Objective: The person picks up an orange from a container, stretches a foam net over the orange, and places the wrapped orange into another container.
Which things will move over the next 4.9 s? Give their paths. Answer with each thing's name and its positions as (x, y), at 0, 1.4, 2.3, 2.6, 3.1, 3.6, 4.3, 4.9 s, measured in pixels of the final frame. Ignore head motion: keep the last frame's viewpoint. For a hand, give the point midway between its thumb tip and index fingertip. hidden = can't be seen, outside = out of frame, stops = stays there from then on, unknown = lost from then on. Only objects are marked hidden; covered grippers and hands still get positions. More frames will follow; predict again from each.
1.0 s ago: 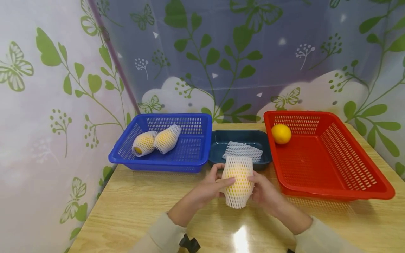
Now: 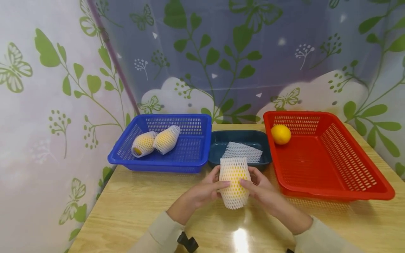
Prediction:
orange wrapped in white foam net: (235, 183) (231, 181) (181, 134) (176, 129) (177, 128) (185, 129) (188, 133) (190, 140)
left hand: (228, 171) (227, 168) (179, 127) (176, 123) (178, 119) (184, 120) (187, 126) (191, 134)
right hand: (238, 170) (235, 169) (217, 146) (208, 145) (205, 144) (204, 146) stops

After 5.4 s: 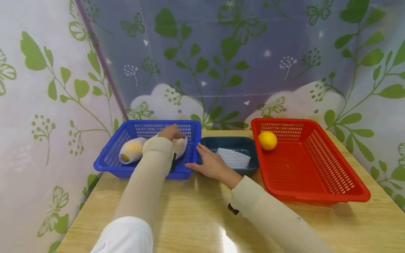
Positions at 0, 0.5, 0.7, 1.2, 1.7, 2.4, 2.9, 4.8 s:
orange: (268, 141) (268, 141) (268, 141) (268, 141) (268, 141) (268, 141) (267, 140) (271, 133)
left hand: (181, 132) (188, 122) (192, 122) (214, 129) (246, 155) (266, 173) (268, 178) (268, 177)
right hand: (193, 153) (200, 152) (211, 151) (244, 137) (264, 130) (267, 132) (264, 135) (266, 128)

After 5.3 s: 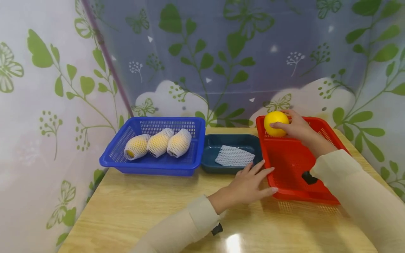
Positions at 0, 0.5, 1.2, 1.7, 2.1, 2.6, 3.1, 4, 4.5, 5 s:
orange: (277, 124) (273, 129) (244, 155) (234, 161) (234, 164) (232, 173) (229, 189) (228, 195) stops
left hand: (272, 175) (248, 147) (232, 144) (230, 153) (230, 156) (229, 165) (226, 182) (227, 186) stops
right hand: (272, 118) (269, 123) (244, 153) (235, 158) (236, 159) (232, 169) (229, 183) (227, 188) (230, 179) (225, 145)

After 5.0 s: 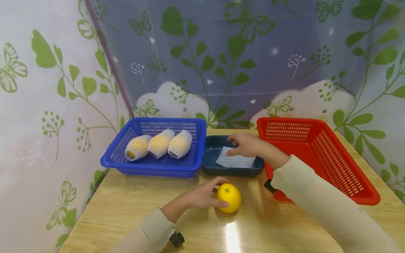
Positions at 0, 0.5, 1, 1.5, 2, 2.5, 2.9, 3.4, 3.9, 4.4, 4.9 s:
white foam net sleeve: (235, 159) (235, 159) (235, 159) (235, 159) (232, 157) (231, 156) (233, 151) (226, 143) hidden (212, 158) (218, 176)
left hand: (228, 190) (226, 190) (227, 191) (227, 191) (227, 191) (226, 191) (227, 191) (224, 191) (210, 159) (210, 152) (213, 157)
right hand: (226, 146) (228, 141) (232, 146) (238, 152) (239, 151) (239, 151) (238, 143) (240, 136) (243, 146) (237, 161) (233, 147)

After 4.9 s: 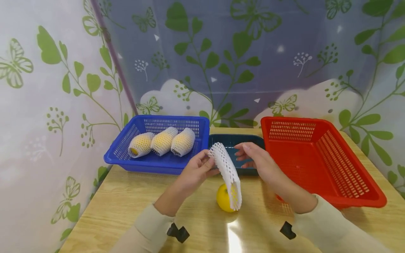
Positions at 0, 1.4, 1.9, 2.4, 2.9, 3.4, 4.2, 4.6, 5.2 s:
orange: (228, 197) (228, 197) (228, 197) (228, 197) (229, 198) (231, 191) (232, 172) (232, 171) (235, 172)
white foam net sleeve: (228, 175) (231, 186) (230, 192) (229, 196) (229, 194) (231, 186) (232, 165) (233, 165) (236, 170)
left hand: (216, 155) (218, 177) (216, 184) (216, 186) (216, 189) (220, 180) (220, 163) (220, 161) (221, 164)
right hand: (237, 146) (239, 173) (240, 181) (239, 186) (237, 184) (237, 178) (239, 158) (239, 160) (243, 156)

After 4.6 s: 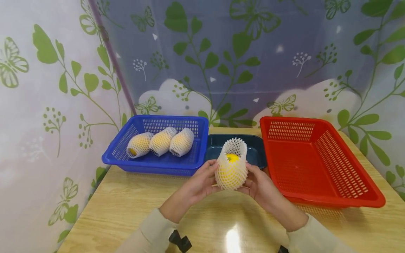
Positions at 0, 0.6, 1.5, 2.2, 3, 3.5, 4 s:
white foam net sleeve: (232, 166) (235, 170) (229, 168) (233, 173) stops

